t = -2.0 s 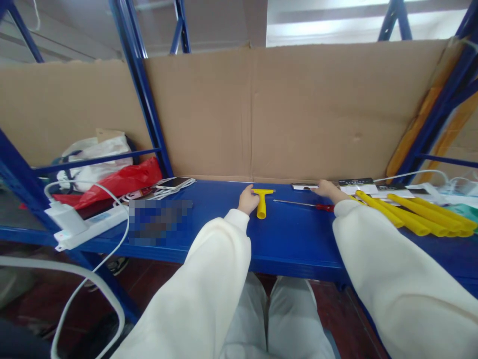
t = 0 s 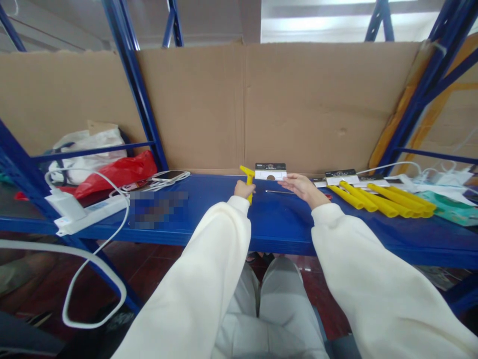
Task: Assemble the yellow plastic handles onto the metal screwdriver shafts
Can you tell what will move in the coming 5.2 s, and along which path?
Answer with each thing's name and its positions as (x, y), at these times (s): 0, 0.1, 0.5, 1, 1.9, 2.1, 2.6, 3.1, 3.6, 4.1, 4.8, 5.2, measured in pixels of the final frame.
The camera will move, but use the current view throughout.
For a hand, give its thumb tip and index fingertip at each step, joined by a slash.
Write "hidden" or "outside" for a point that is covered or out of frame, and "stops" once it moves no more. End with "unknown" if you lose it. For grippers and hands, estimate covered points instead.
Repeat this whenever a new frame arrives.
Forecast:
yellow T-shaped plastic handle: hidden (246, 182) (240, 179) (246, 178) (268, 189) (271, 193) (278, 196) (281, 197) (280, 198) (281, 197) (284, 202) (292, 196)
black and white packaging card: (270, 172) (269, 174) (263, 184) (262, 184) (263, 179) (264, 179) (267, 178) (265, 182) (263, 183) (263, 184) (263, 186) (271, 179)
right hand: (279, 180)/(285, 177) (279, 180)/(284, 178) (274, 183)/(280, 182) (272, 183)/(278, 183) (275, 181)/(278, 180) (275, 180)/(278, 179) (278, 179)/(280, 178) (276, 182)/(278, 178) (271, 191)/(270, 176) (272, 193)/(270, 178) (268, 196)/(265, 190) (277, 189)/(272, 182)

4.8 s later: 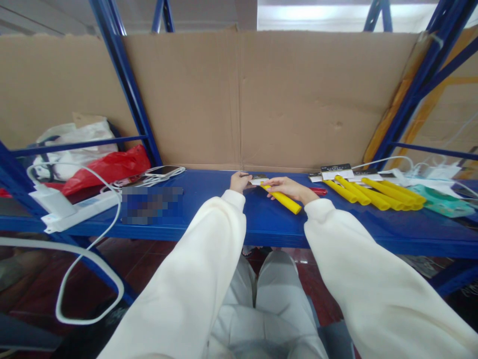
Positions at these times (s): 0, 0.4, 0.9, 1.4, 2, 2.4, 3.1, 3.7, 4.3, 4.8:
yellow T-shaped plastic handle: (280, 196) (289, 190) (365, 168) (364, 182) (370, 190) stops
black and white packaging card: (259, 181) (267, 174) (348, 160) (347, 173) (354, 174) stops
left hand: (256, 176)/(249, 173) (250, 169)/(247, 172) (250, 173)/(248, 173) (251, 175)/(251, 174) (219, 182)/(214, 171) (210, 180)/(196, 173) (244, 177)/(247, 179) (243, 180)/(247, 183) stops
right hand: (264, 191)/(262, 184) (273, 184)/(268, 177) (348, 170)/(346, 166) (348, 177)/(348, 175) (327, 175)/(322, 174) (326, 177)/(320, 176) (323, 179)/(318, 182) stops

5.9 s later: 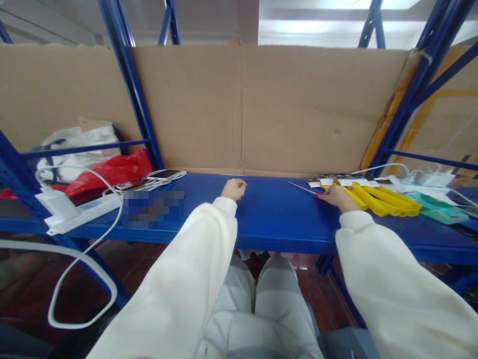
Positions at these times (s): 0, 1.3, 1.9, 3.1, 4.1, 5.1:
yellow T-shaped plastic handle: (367, 196) (365, 196) (354, 178) (276, 183) (269, 184) (248, 179)
black and white packaging card: (352, 181) (351, 182) (346, 161) (268, 176) (267, 176) (261, 182)
left hand: (244, 185)/(248, 189) (244, 186)/(248, 189) (249, 179)/(253, 179) (261, 183)/(261, 179) (261, 171)/(265, 175) (243, 161)/(250, 169)
right hand: (317, 195)/(321, 198) (352, 191)/(359, 186) (347, 180)/(352, 172) (280, 186)/(276, 180) (268, 187)/(271, 174) (270, 178)/(277, 184)

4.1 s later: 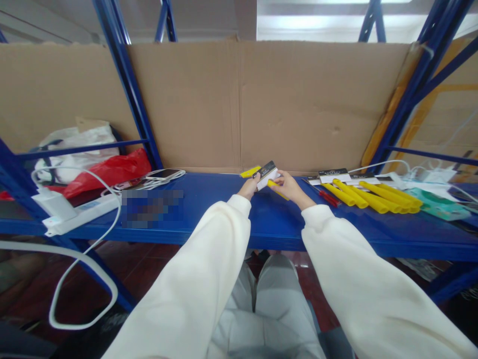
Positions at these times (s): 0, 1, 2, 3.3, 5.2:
yellow T-shaped plastic handle: (269, 182) (247, 177) (242, 179) (248, 184) (257, 190)
black and white packaging card: (267, 175) (261, 180) (270, 181) (282, 183) (288, 177)
left hand: (261, 170)/(265, 173) (242, 159)/(249, 168) (244, 172)/(240, 170) (250, 179)/(245, 173) (259, 183)/(255, 176)
right hand: (268, 185)/(271, 172) (270, 176)/(277, 183) (278, 165)/(284, 177) (275, 187)/(273, 185) (278, 180)/(279, 179)

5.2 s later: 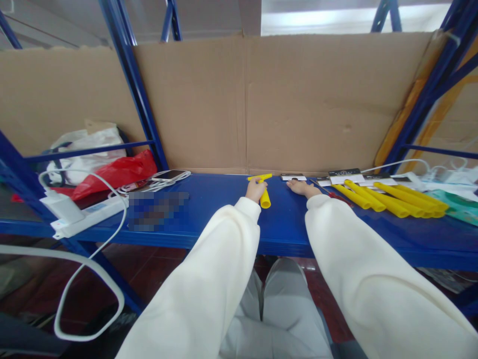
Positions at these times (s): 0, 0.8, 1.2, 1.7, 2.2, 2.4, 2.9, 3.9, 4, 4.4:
yellow T-shaped plastic handle: (264, 191) (265, 193) (264, 193) (265, 193) (257, 193) (249, 191) (249, 197) stops
red-handled screwdriver: (326, 192) (326, 192) (326, 192) (326, 192) (326, 192) (326, 192) (329, 192) (308, 182) (305, 182) (298, 186)
left hand: (266, 184)/(262, 176) (267, 185)/(263, 177) (268, 185)/(264, 177) (267, 185)/(262, 177) (260, 184)/(260, 181) (252, 181)/(254, 181) (256, 186)/(259, 186) (260, 194)/(259, 191) stops
right hand: (285, 181)/(286, 180) (286, 181)/(287, 180) (289, 181)/(290, 181) (295, 180)/(296, 178) (322, 194)/(325, 189) (324, 195)/(327, 191) (325, 197)/(328, 194) (311, 185)/(314, 183) (308, 187)/(311, 183) (302, 190)/(306, 186)

